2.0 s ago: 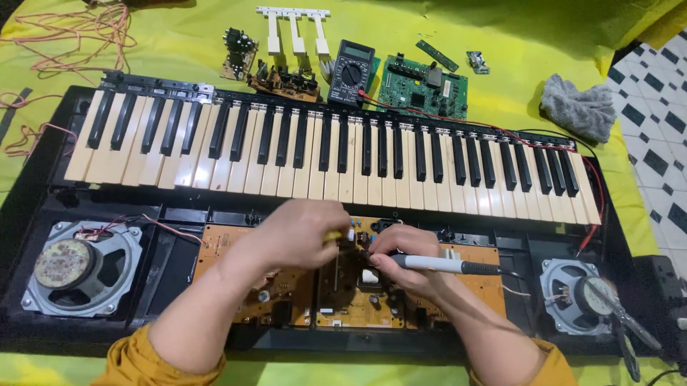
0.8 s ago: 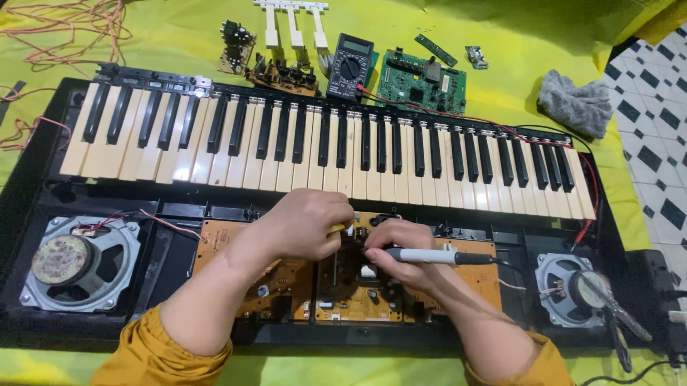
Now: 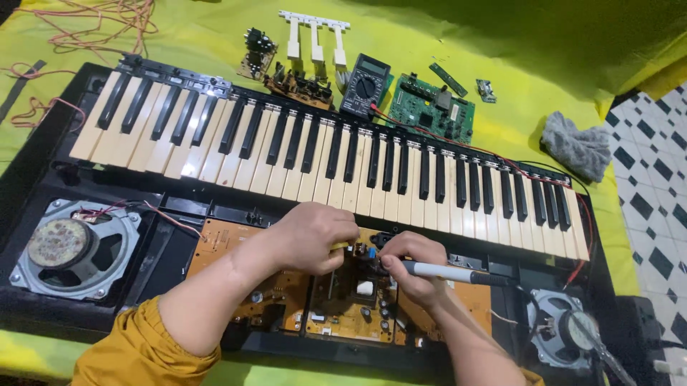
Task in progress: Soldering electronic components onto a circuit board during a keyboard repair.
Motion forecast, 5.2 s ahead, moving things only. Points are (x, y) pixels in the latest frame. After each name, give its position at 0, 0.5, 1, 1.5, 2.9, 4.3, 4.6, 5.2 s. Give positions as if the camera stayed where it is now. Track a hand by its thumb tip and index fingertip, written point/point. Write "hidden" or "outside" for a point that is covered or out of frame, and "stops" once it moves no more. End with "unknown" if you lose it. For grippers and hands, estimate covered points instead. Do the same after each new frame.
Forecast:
white and grey soldering iron: (438, 271) (436, 268) (440, 270) (426, 284) (458, 261) (485, 250) (473, 259) (475, 270)
yellow solder wire spool: (339, 244) (340, 248) (339, 248) (340, 251) hidden (377, 218) (386, 234) (391, 249)
left hand: (338, 249)/(343, 246) (336, 250)/(344, 249) (337, 252)/(345, 251) (340, 255)/(345, 252) (356, 253)/(365, 254) (383, 212)/(396, 204) (392, 228)/(403, 221) (401, 242)/(411, 235)
right hand: (382, 251)/(382, 267) (383, 248)/(382, 263) (385, 250)/(388, 269) (374, 265)/(376, 281) (407, 238)/(411, 256) (438, 223)/(427, 220) (414, 241)/(419, 231) (412, 243)/(419, 241)

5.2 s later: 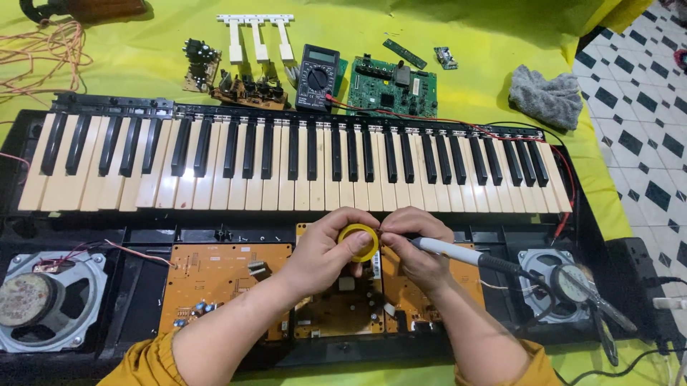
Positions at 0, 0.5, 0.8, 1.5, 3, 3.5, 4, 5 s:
white and grey soldering iron: (444, 249) (463, 233) (474, 231) (471, 199) (426, 236) (441, 226) stops
yellow solder wire spool: (359, 242) (341, 223) (335, 219) (326, 210) hidden hidden hidden hidden
left hand: (367, 234)/(377, 224) (347, 213)/(357, 203) (341, 208)/(350, 197) (330, 211)/(340, 206) (330, 232)/(332, 235) (341, 239)/(349, 237) (343, 238)/(350, 241) (343, 243)/(355, 241)
right hand: (377, 233)/(384, 229) (405, 218)/(411, 220) (416, 213)/(420, 222) (397, 206)/(406, 190) (371, 231)/(381, 246) (386, 221)/(396, 236) (383, 223)/(395, 238) (384, 226)/(394, 241)

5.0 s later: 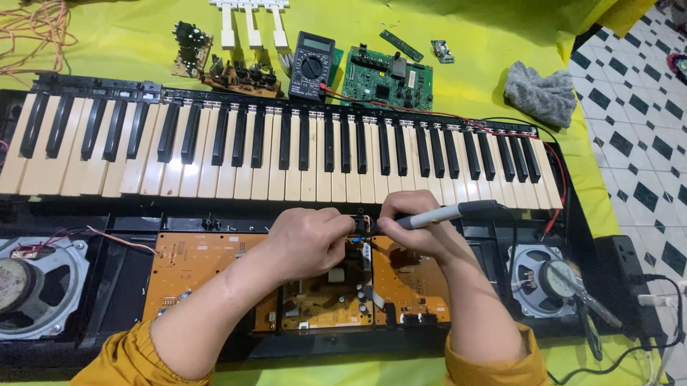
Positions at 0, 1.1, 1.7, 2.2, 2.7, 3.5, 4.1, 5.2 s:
left hand: (335, 234)/(347, 232) (327, 230)/(336, 226) (326, 228)/(333, 226) (328, 232)/(333, 229) (330, 232)/(339, 231) (332, 231)/(338, 229) (334, 233)/(346, 227) (324, 237)/(332, 234)
right hand: (377, 217)/(386, 233) (375, 218)/(383, 233) (367, 218)/(372, 228) (364, 220)/(372, 229) (382, 216)/(388, 228) (382, 215)/(389, 226) (376, 218)/(383, 228) (360, 226)/(368, 237)

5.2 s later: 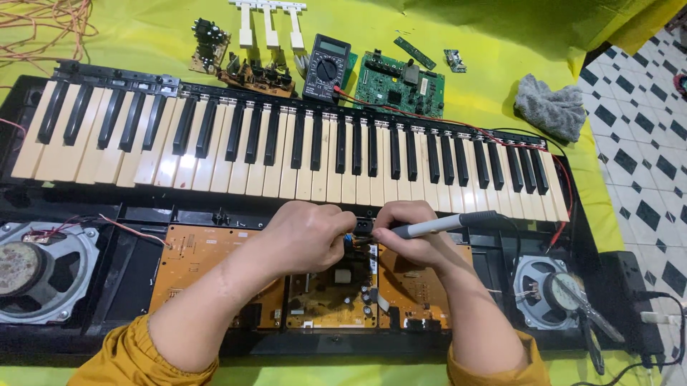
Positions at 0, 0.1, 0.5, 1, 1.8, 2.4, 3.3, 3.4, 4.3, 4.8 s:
white and grey soldering iron: (429, 227) (429, 227) (436, 228) (436, 229) (417, 234) (415, 271) (401, 282) (401, 283) (397, 273) (402, 271)
left hand: (333, 236)/(342, 234) (334, 236)/(342, 234) (332, 237)/(343, 234) (327, 241)/(337, 236) (319, 240)/(332, 235) (314, 238)/(331, 231) (316, 241)/(331, 233) (317, 242)/(331, 234) (306, 240)/(327, 234) (312, 239)/(331, 232)
right hand: (371, 227)/(378, 239) (371, 227)/(378, 239) (377, 230)/(385, 239) (373, 232)/(382, 243) (355, 241)/(357, 245) (351, 265)/(357, 270) (342, 275)/(349, 279) (342, 274)/(349, 278) (338, 274)/(340, 272) (341, 263)/(341, 266)

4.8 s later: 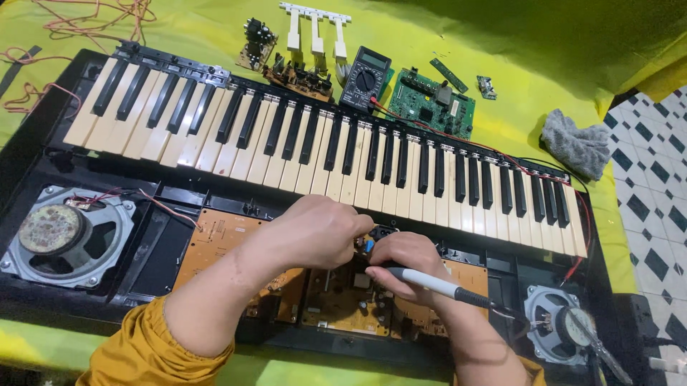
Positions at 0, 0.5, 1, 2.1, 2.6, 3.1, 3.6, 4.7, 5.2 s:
white and grey soldering iron: (427, 281) (432, 279) (428, 281) (424, 283) (424, 283) (421, 280) (441, 277) (425, 288) (430, 284)
left hand: (340, 239)/(358, 235) (341, 242)/(358, 240) (336, 237)/(356, 236) (333, 244)/(350, 242) (334, 244)/(354, 242) (335, 248)/(347, 244) (337, 254)/(346, 255) (337, 250)/(341, 250) (338, 255)/(341, 252)
right hand: (368, 266)/(367, 269) (371, 269)/(373, 275) (368, 270)/(368, 273) (365, 271)/(356, 271) (362, 271)/(359, 271) (360, 272)/(357, 270) (373, 272)/(373, 277) (362, 276)/(368, 281) (364, 274)/(371, 283)

